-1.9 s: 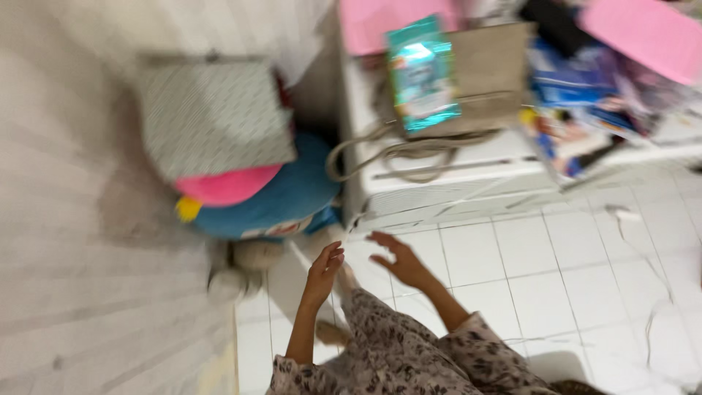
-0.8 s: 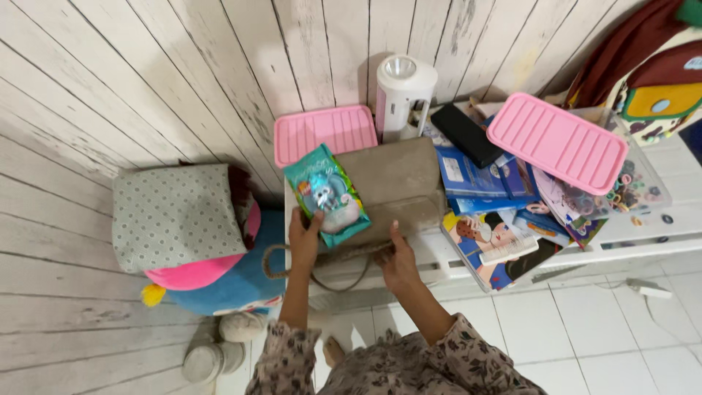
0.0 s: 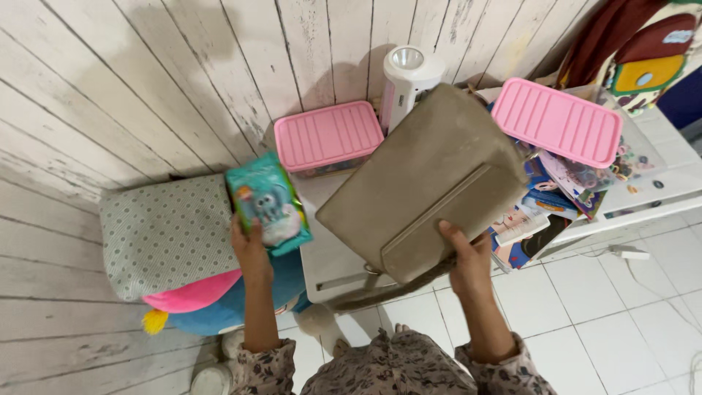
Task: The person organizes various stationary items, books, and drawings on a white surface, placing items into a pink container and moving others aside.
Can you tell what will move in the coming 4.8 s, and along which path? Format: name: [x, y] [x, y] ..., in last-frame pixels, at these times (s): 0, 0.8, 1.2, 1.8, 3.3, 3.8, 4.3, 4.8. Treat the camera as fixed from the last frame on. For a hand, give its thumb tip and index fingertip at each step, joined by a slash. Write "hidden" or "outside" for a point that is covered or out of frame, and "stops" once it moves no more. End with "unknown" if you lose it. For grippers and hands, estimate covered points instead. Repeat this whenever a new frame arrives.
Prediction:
taupe leather handbag: [422, 184] [463, 269] [459, 281] [335, 193] [289, 105] [298, 97] [281, 109] [282, 118]
teal wet wipes pack: [269, 204] [334, 224] [335, 234] stops
left hand: [257, 216]/[248, 205] [347, 218]/[372, 203] [350, 234]/[338, 206] [265, 198]/[195, 183] [251, 155]/[222, 139] [230, 177]/[209, 162] [262, 125]/[195, 96] [251, 135]/[185, 108]
right hand: [446, 225]/[456, 209] [426, 205]/[420, 171] [464, 226]/[450, 177] [390, 156]/[407, 109] [319, 122]/[342, 86] [348, 124]/[356, 89] [329, 56]/[326, 33] [316, 50]/[333, 45]

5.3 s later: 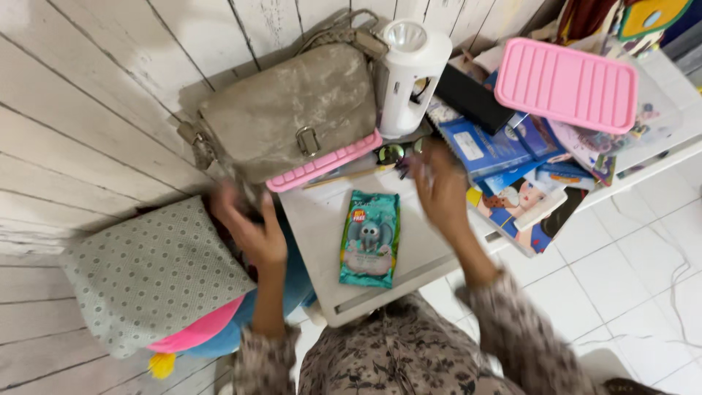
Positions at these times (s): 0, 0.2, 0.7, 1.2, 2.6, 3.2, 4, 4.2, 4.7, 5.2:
teal wet wipes pack: [370, 238] [375, 240] [354, 238] [306, 246] [387, 215] [393, 211] [376, 225] [390, 230] [387, 225] [395, 236]
purple-tinted sunglasses: [448, 164] [448, 164] [448, 164] [448, 164] [448, 164] [448, 164] [448, 164] [448, 164] [449, 177] [363, 180]
left hand: [269, 198]/[232, 187] [351, 235]/[335, 212] [336, 240]/[305, 220] [284, 253]/[258, 244] [397, 244]/[371, 227] [355, 234]/[341, 217] [357, 199]/[333, 184] [379, 221]/[344, 202] [387, 228]/[365, 201] [395, 240]/[380, 210]
right hand: [414, 164]/[419, 156] [395, 236]/[405, 209] [388, 182]/[381, 165] [367, 174]/[358, 169] [401, 199]/[399, 188] [425, 203]/[418, 190] [400, 249]/[394, 219] [419, 219]/[421, 195] [450, 181]/[441, 167] [375, 182]/[363, 176]

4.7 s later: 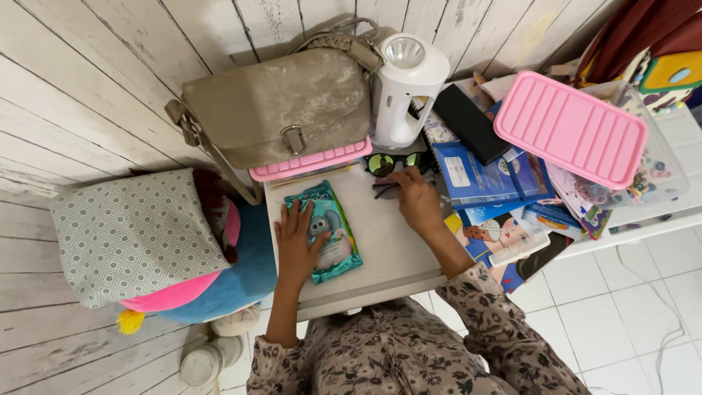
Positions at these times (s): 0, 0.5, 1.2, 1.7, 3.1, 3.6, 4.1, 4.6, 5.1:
teal wet wipes pack: [325, 232] [330, 245] [336, 244] stops
purple-tinted sunglasses: [395, 190] [306, 183] [330, 179] [325, 181] [321, 189] [334, 187] [324, 185] [323, 187] [320, 197]
black sunglasses with green mirrored lenses: [396, 163] [396, 163] [398, 164] [382, 159] [335, 175] [335, 177] [324, 174] [323, 174] [321, 186]
left hand: [329, 234]/[311, 204] [335, 247]/[324, 214] [315, 198]/[301, 173] [315, 196]/[303, 181] [306, 197]/[305, 189] [318, 196]/[308, 180] [311, 199]/[291, 173] [309, 202]/[283, 178] [301, 213]/[278, 187]
right hand: [397, 194]/[389, 178] [320, 186]/[308, 178] [401, 171]/[401, 158] [387, 162]/[389, 154] [369, 168]/[367, 155] [351, 195]/[362, 163] [348, 188]/[350, 157] [355, 183]/[361, 160] [347, 195]/[352, 170]

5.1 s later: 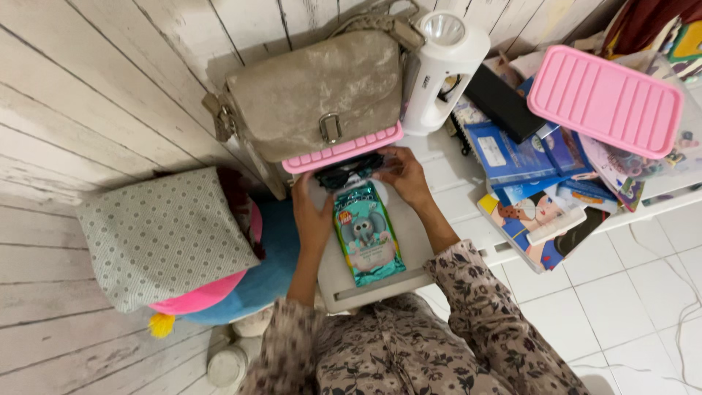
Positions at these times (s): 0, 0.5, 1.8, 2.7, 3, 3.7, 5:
teal wet wipes pack: [366, 233] [358, 221] [349, 230] stops
white emergency lantern: [440, 75] [440, 75] [430, 77] [415, 68] [422, 74] stops
pink ribbed lid: [605, 101] [605, 101] [605, 101] [605, 101] [631, 101] [577, 120] [540, 157]
left hand: [331, 195]/[310, 169] [376, 255]/[357, 206] [431, 164]/[414, 140] [439, 156]/[423, 128] [453, 153]/[439, 129] [562, 162]/[523, 129] [568, 174]/[521, 157]
right hand: [375, 178]/[381, 153] [375, 176]/[384, 148] [447, 108]/[460, 72] [439, 85]/[450, 56] [532, 111]/[560, 58] [622, 154]/[646, 117] outside

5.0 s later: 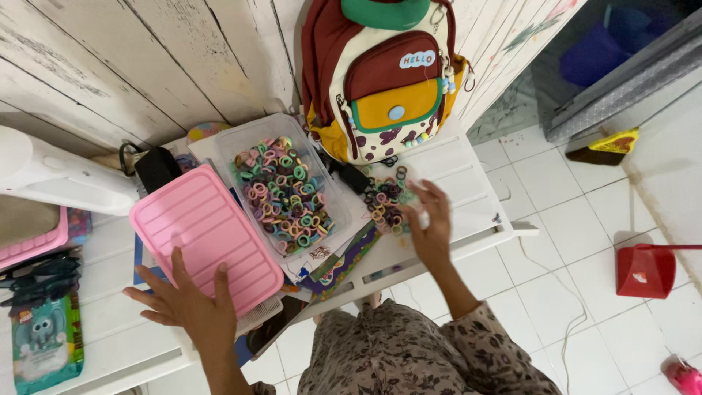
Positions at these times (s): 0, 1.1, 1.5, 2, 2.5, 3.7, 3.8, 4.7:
clear plastic box of hair ties: [282, 189] [282, 189] [282, 189] [282, 189] [284, 178] [300, 178] stops
bunch of small colourful hair ties: [388, 202] [385, 183] [379, 189] [376, 181] [388, 177] stops
left hand: [225, 263]/[179, 249] [371, 174]/[349, 155] [362, 188]/[354, 163] [363, 221]/[347, 198] [314, 221]/[306, 207] [382, 237]/[378, 222] [377, 251]/[371, 243] [375, 270]/[370, 267]
right hand: [404, 207]/[409, 185] [386, 207]/[381, 180] [382, 190]/[382, 182] [369, 137]/[369, 143] [318, 195]/[305, 174] [421, 253]/[422, 251] [422, 249]/[420, 250] [399, 235]/[383, 235]

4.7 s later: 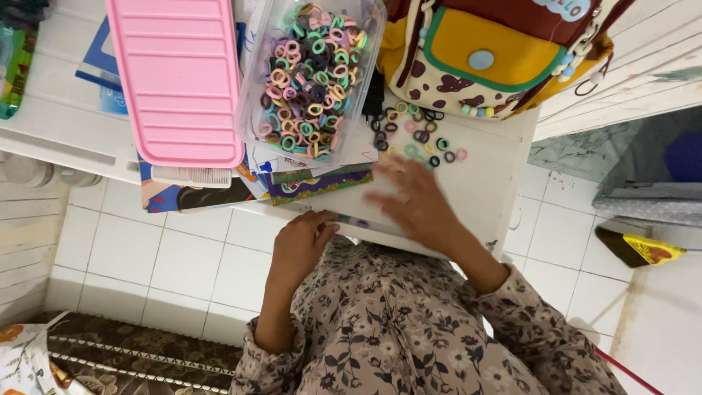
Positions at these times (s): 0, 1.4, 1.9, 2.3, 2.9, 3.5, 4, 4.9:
clear plastic box of hair ties: [311, 75] [310, 52] [306, 74] [309, 62] [311, 72] [314, 89] [307, 79] [309, 80]
bunch of small colourful hair ties: [417, 137] [417, 137] [417, 137] [407, 130] [404, 146] [396, 142] [392, 124] [393, 135]
left hand: [336, 226]/[334, 218] [265, 74]/[250, 36] [253, 103]/[249, 62] [257, 101]/[249, 50] [256, 105]/[253, 57] [258, 116]/[258, 65] [251, 109]/[248, 61] [256, 108]/[266, 63]
right hand: [384, 206]/[367, 196] [387, 182]/[382, 181] [401, 133]/[403, 109] [416, 168]/[442, 133] [405, 217]/[439, 175] [405, 158]/[398, 151] [398, 103]/[396, 88] [402, 136]/[387, 107]

